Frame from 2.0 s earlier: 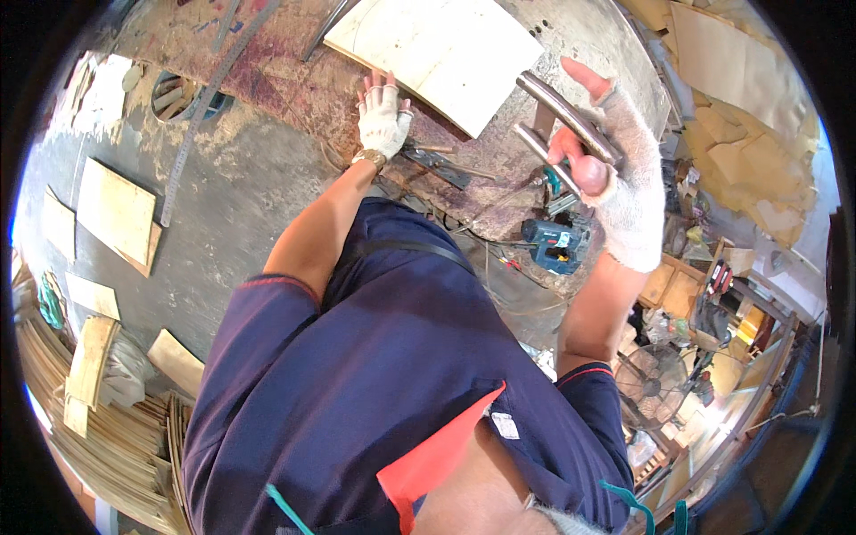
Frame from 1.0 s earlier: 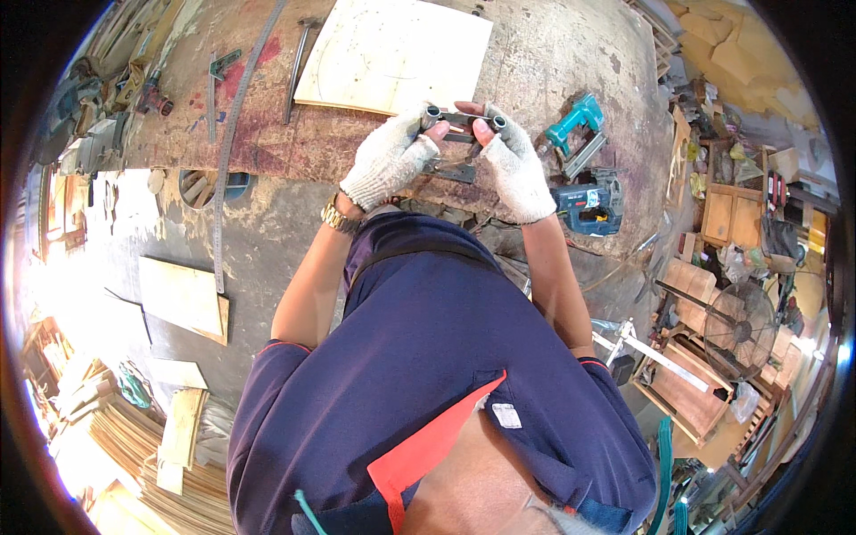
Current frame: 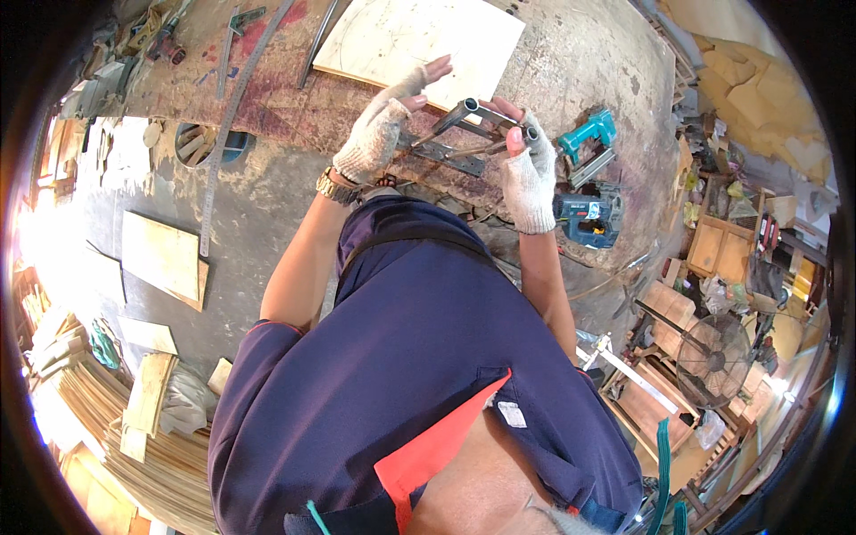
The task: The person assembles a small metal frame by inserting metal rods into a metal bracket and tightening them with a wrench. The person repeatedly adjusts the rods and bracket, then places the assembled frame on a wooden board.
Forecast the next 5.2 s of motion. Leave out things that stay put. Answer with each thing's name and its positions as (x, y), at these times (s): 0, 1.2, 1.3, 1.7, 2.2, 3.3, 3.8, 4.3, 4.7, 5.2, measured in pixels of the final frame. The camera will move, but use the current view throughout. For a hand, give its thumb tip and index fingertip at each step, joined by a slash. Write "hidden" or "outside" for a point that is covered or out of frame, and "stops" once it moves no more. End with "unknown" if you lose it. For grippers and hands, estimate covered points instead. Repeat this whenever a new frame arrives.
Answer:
H-shaped metal bracket with two tubes: (496, 123) (478, 127) (478, 128) (485, 128) (487, 125) (457, 143) (444, 188) (438, 167) (448, 160) (448, 165)
metal plate with two long rods: (445, 151) (454, 154) (455, 156) (460, 159) (466, 158) (452, 152) (439, 157) (419, 156) (420, 153) (422, 149)
left hand: (432, 106)/(447, 63) (448, 142)/(454, 115) (449, 145)/(453, 120) (448, 144)/(451, 129) (453, 135)/(460, 122) (430, 149)/(430, 111) (406, 165)/(397, 115) stops
right hand: (516, 124)/(496, 102) (486, 130)/(481, 101) (483, 129)/(469, 103) (498, 120)/(474, 100) (499, 124)/(473, 95) (474, 154)/(458, 111) (443, 203)/(457, 184) (446, 152)/(435, 152) (464, 146)/(448, 135) (457, 153)/(446, 144)

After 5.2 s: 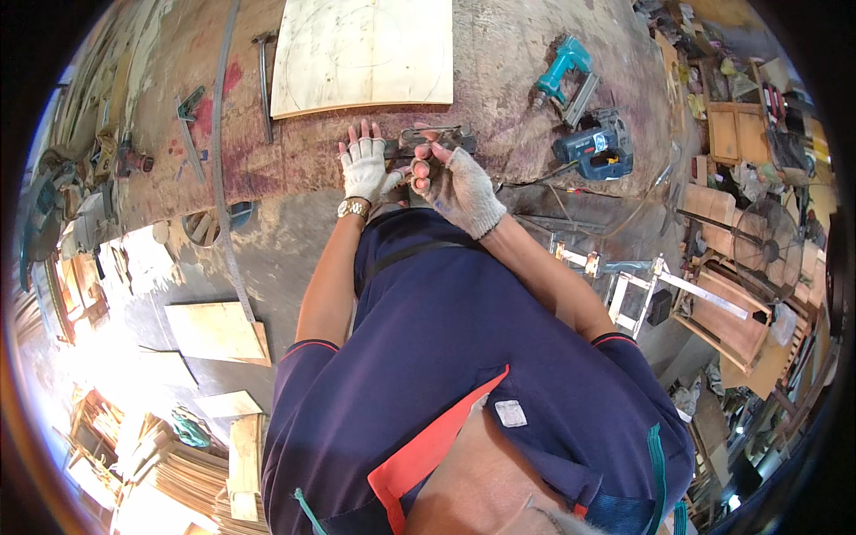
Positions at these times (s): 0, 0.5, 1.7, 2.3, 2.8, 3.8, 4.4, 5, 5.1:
right hand: (439, 143)/(424, 139) (423, 151)/(410, 142) (437, 137)/(419, 138) (442, 124)/(425, 121) (434, 124)/(428, 152) (429, 131)/(423, 143) (429, 127)/(422, 140) (430, 124)/(425, 140) (435, 122)/(428, 139)

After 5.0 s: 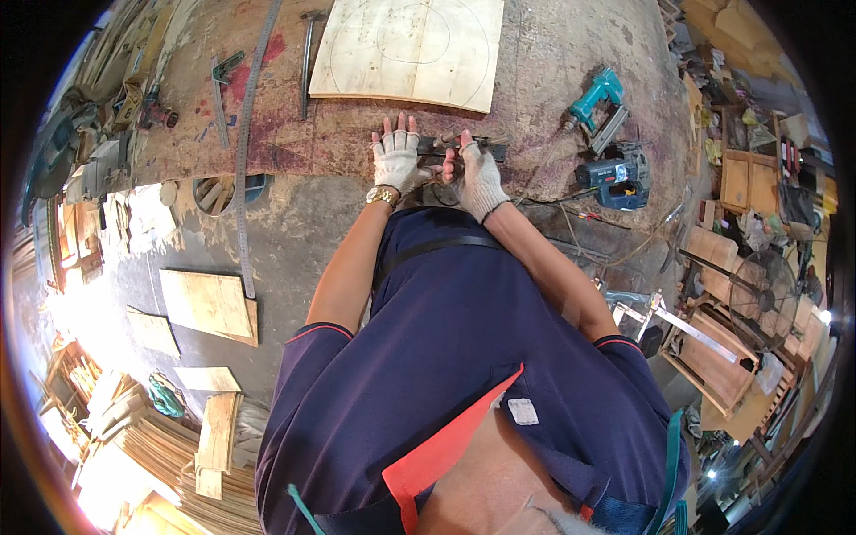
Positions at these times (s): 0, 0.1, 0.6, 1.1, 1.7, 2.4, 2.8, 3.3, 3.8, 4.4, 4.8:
H-shaped metal bracket with two tubes: (455, 159) (460, 159) (459, 149) (469, 150) (506, 138) (522, 123) (510, 90) (518, 95) stops
metal plate with two long rods: (433, 150) (435, 148) (432, 145) (452, 146) (452, 146) (452, 146) (452, 146) (451, 135) (505, 150) (415, 137) (418, 177)
left hand: (432, 174)/(410, 118) (433, 172)/(410, 117) (429, 162)/(407, 116) (421, 109)/(393, 86) unknown
right hand: (465, 130)/(458, 144) (472, 129)/(462, 143) (479, 123)/(457, 128) (483, 119)/(457, 127) (525, 112)/(487, 119) (509, 115)/(520, 136) (515, 83)/(512, 92) (473, 163)/(475, 161) (406, 157)/(422, 167) (297, 181)/(315, 177) (359, 274)/(362, 252)

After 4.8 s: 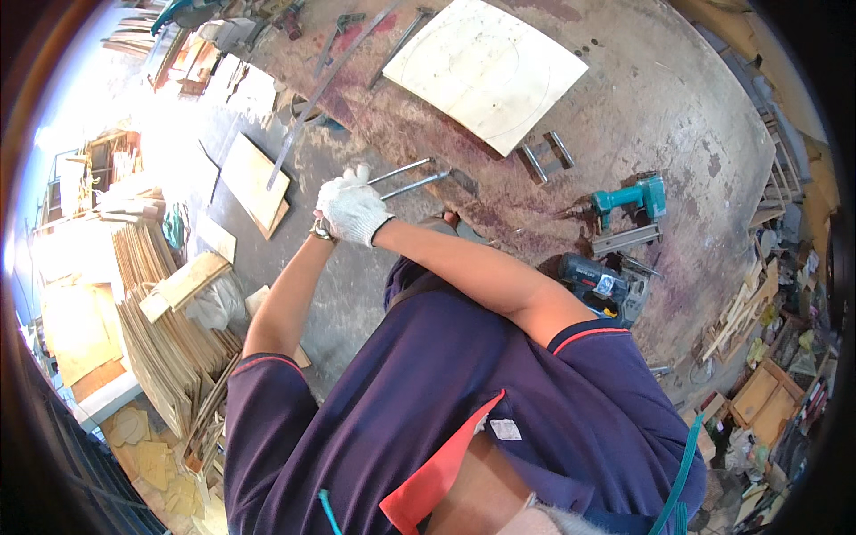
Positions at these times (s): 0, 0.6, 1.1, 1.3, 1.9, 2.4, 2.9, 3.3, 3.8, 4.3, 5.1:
metal plate with two long rods: (415, 178) (412, 164) (403, 166) (405, 164) (404, 167) (408, 169) (427, 178) (409, 164) (370, 136) (315, 125) (358, 81)
metal-handled hammer: (397, 47) (397, 47) (397, 47) (397, 47) (397, 47) (397, 47) (397, 47) (397, 47) (397, 47) (400, 46) outside
left hand: (365, 191)/(358, 180) (358, 160)/(350, 157) (351, 156)/(345, 154) (347, 155)/(341, 153) (344, 157)/(339, 157) (345, 159)/(340, 158) (362, 163)/(359, 135) (386, 213)/(341, 181) (304, 124)/(321, 136) (250, 135)/(268, 142) (298, 92)/(315, 97)
right hand: (318, 216)/(334, 204) (311, 191)/(324, 176) (303, 174)/(312, 164) (303, 166)/(313, 158) (302, 167)/(312, 162) (304, 164)/(310, 157) (326, 188)/(333, 184) (467, 88)/(459, 104) (457, 87)/(444, 101) (392, 62)/(416, 61) (398, 41)/(412, 50)

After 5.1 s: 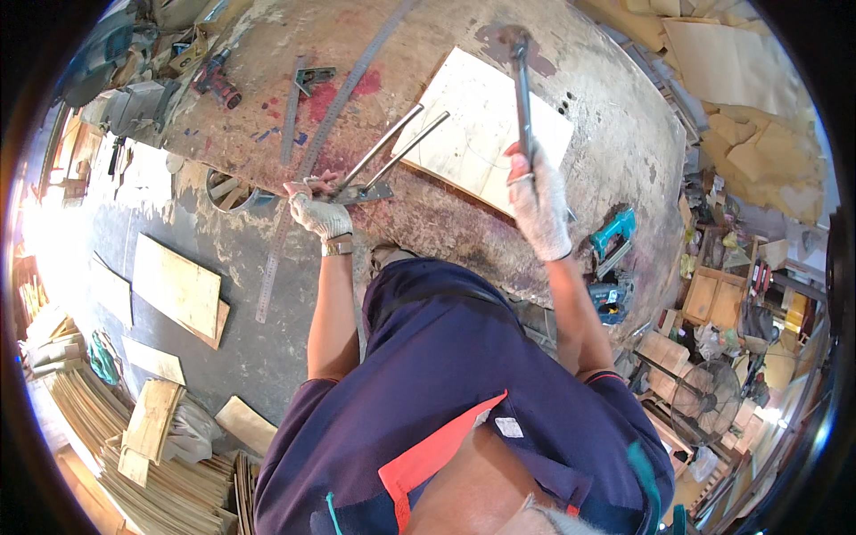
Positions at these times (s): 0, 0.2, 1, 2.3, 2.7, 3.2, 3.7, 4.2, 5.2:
metal plate with two long rods: (377, 167) (382, 164) (446, 175) (419, 157) (428, 156) (418, 150) (435, 150) (464, 168) (432, 186)
metal-handled hammer: (523, 100) (465, 115) (442, 169) (524, 135) (543, 178) (549, 160) (522, 139) (572, 175) (565, 224)
left hand: (283, 187)/(315, 192) (285, 187)/(319, 189) (379, 147)/(396, 161) (332, 152)/(338, 174) (323, 157)/(330, 177) (335, 132)/(340, 157) (352, 128)/(362, 146) (397, 130)/(403, 143) (390, 186)/(373, 161)
right hand: (514, 153)/(509, 156) (475, 162)/(480, 166) (463, 210)/(473, 214) (523, 155)/(521, 171) (536, 188)/(539, 192) (538, 204)/(537, 206) (518, 166)/(519, 176) (546, 195)/(542, 202) (523, 244)/(517, 260)

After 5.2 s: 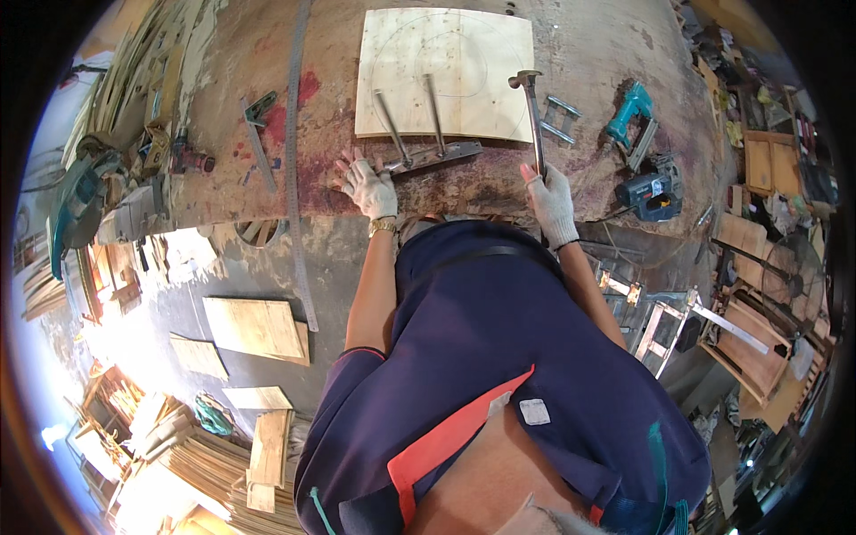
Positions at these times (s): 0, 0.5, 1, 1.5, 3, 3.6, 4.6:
H-shaped metal bracket with two tubes: (559, 120) (559, 120) (559, 120) (556, 114) (458, 139) (447, 161) (443, 152)
metal plate with two long rods: (420, 143) (427, 153) (429, 166) (418, 168) (445, 166) stops
metal-handled hammer: (535, 126) (535, 136) (597, 116) (594, 88) stops
left hand: (379, 162)/(351, 149) (382, 160)/(352, 149) (386, 167)/(352, 155) (373, 179)/(343, 175) (410, 129)/(404, 113) (399, 142)/(392, 129) (393, 147)/(390, 125)
right hand: (523, 164)/(526, 183) (524, 175)/(524, 192) (586, 142)/(593, 150) (540, 126)/(543, 114) (483, 59)/(435, 71) (484, 77)/(424, 98) (477, 81)/(421, 96)

